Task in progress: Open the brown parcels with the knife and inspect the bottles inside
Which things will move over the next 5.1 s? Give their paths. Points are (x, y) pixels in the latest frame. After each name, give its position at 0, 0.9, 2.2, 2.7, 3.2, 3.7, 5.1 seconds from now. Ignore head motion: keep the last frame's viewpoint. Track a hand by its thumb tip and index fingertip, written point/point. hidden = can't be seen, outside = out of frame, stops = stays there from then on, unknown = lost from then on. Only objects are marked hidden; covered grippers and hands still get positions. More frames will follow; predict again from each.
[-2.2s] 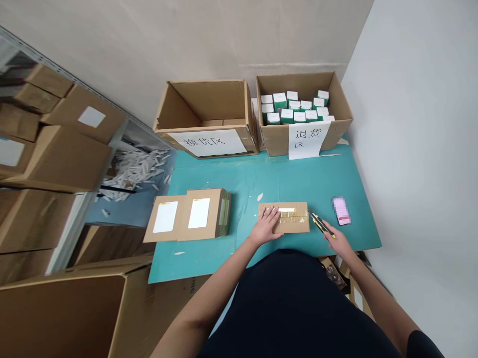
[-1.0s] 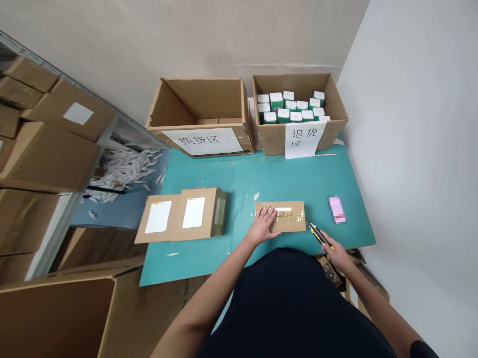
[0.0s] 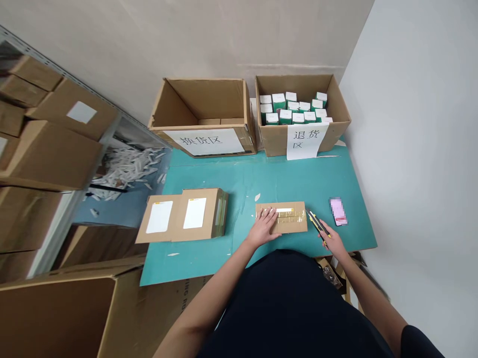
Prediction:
yellow and black utility knife: (318, 225) (321, 235) (308, 196) (313, 213) (310, 205) (315, 221) (319, 228)
left hand: (280, 235)/(280, 213) (280, 235)/(279, 213) (272, 207)/(272, 200) (266, 212)/(264, 200) (272, 233)/(268, 214) (278, 235)/(278, 214) (278, 235)/(278, 216)
right hand: (318, 230)/(319, 220) (323, 242)/(320, 231) (307, 200)/(306, 198) (312, 216)/(311, 215) (309, 208)/(309, 205) (315, 227)/(315, 218) (321, 234)/(317, 221)

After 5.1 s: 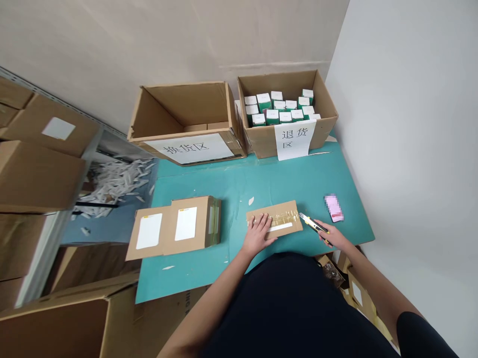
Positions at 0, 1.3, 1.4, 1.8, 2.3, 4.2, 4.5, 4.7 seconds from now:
yellow and black utility knife: (315, 227) (312, 222) (313, 223) (313, 224) (315, 231) (324, 225) (318, 213) (315, 209)
right hand: (317, 233)/(313, 220) (315, 228)/(313, 216) (315, 228)/(313, 217) (315, 231)/(313, 219) (319, 239)/(315, 226) (324, 234)/(325, 223) (317, 220)/(320, 214) (314, 216)/(317, 211)

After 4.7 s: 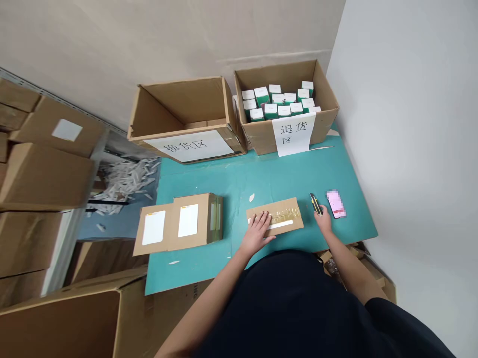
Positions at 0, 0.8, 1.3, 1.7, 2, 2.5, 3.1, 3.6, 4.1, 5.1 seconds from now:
yellow and black utility knife: (316, 205) (305, 215) stops
left hand: (274, 235)/(272, 215) (271, 235)/(273, 223) (272, 232)/(275, 222) (270, 230)/(275, 223) (272, 233)/(275, 223) (269, 230)/(273, 225) (273, 234)/(276, 224) (269, 222)/(268, 223) (251, 228)/(248, 217) (272, 227)/(271, 227)
right hand: (316, 212)/(319, 207) (301, 207)/(298, 200) (283, 214)/(275, 205) (280, 210)/(270, 203) (278, 208)/(271, 203) (278, 193)/(277, 193) (277, 193)/(275, 194) (283, 217)/(287, 216) (301, 216)/(302, 213) unknown

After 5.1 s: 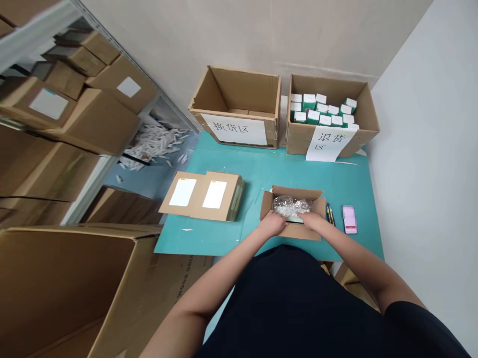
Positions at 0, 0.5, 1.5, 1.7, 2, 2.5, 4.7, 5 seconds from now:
small brown taped parcel: (293, 212) (295, 213) (296, 212) (296, 212) (296, 211) (293, 209) (293, 201) (296, 188)
left hand: (287, 224)/(285, 223) (287, 220)/(293, 209) (289, 215)/(295, 204) (288, 212)/(295, 202) (289, 208)/(293, 199) (288, 203)/(286, 200) (295, 214)/(300, 198) (298, 235)/(304, 208)

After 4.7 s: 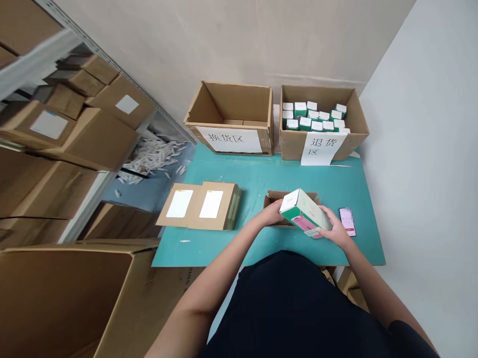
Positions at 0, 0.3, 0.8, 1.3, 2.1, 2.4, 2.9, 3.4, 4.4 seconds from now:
small brown taped parcel: (290, 206) (292, 194) stops
green and white product box: (305, 213) (300, 217) (287, 240) (289, 241) (288, 217) (286, 218) (286, 222) stops
left hand: (291, 219)/(295, 203) (293, 240)/(298, 213) (288, 258)/(285, 230) (286, 254)/(286, 230) (285, 228)/(282, 208) stops
right hand: (315, 227)/(316, 206) (311, 235)/(312, 211) (306, 252)/(305, 232) (291, 252)/(290, 236) (287, 223)/(285, 215) (289, 228)/(288, 214) (292, 232)/(286, 216) (291, 228)/(285, 215) (287, 225)/(276, 215)

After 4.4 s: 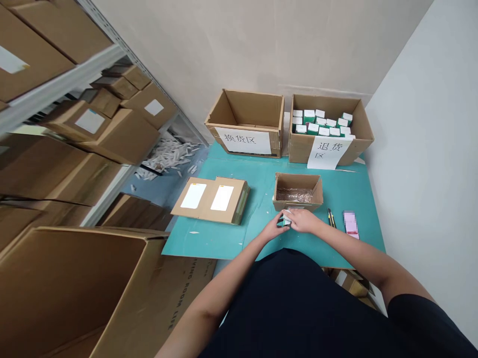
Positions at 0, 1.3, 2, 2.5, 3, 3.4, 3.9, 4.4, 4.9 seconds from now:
cream bottle with metal lid: hidden hidden (292, 219) (290, 219) (290, 219) (291, 214) (300, 206) (296, 212) (296, 221)
left hand: (290, 229)/(286, 209) (292, 223)/(287, 211) (281, 218)/(279, 210) (283, 217)/(285, 210) (285, 216)/(284, 210) (282, 216)/(282, 210) (277, 213)/(276, 205) (299, 232)/(291, 206) (292, 235)/(298, 220)
right hand: (291, 222)/(281, 211) (293, 217)/(290, 214) (304, 217)/(300, 212) (296, 222)/(289, 213) (292, 221)/(288, 216) (295, 221)/(288, 213) (309, 207)/(308, 190) (302, 205)/(302, 192) (301, 216)/(295, 197)

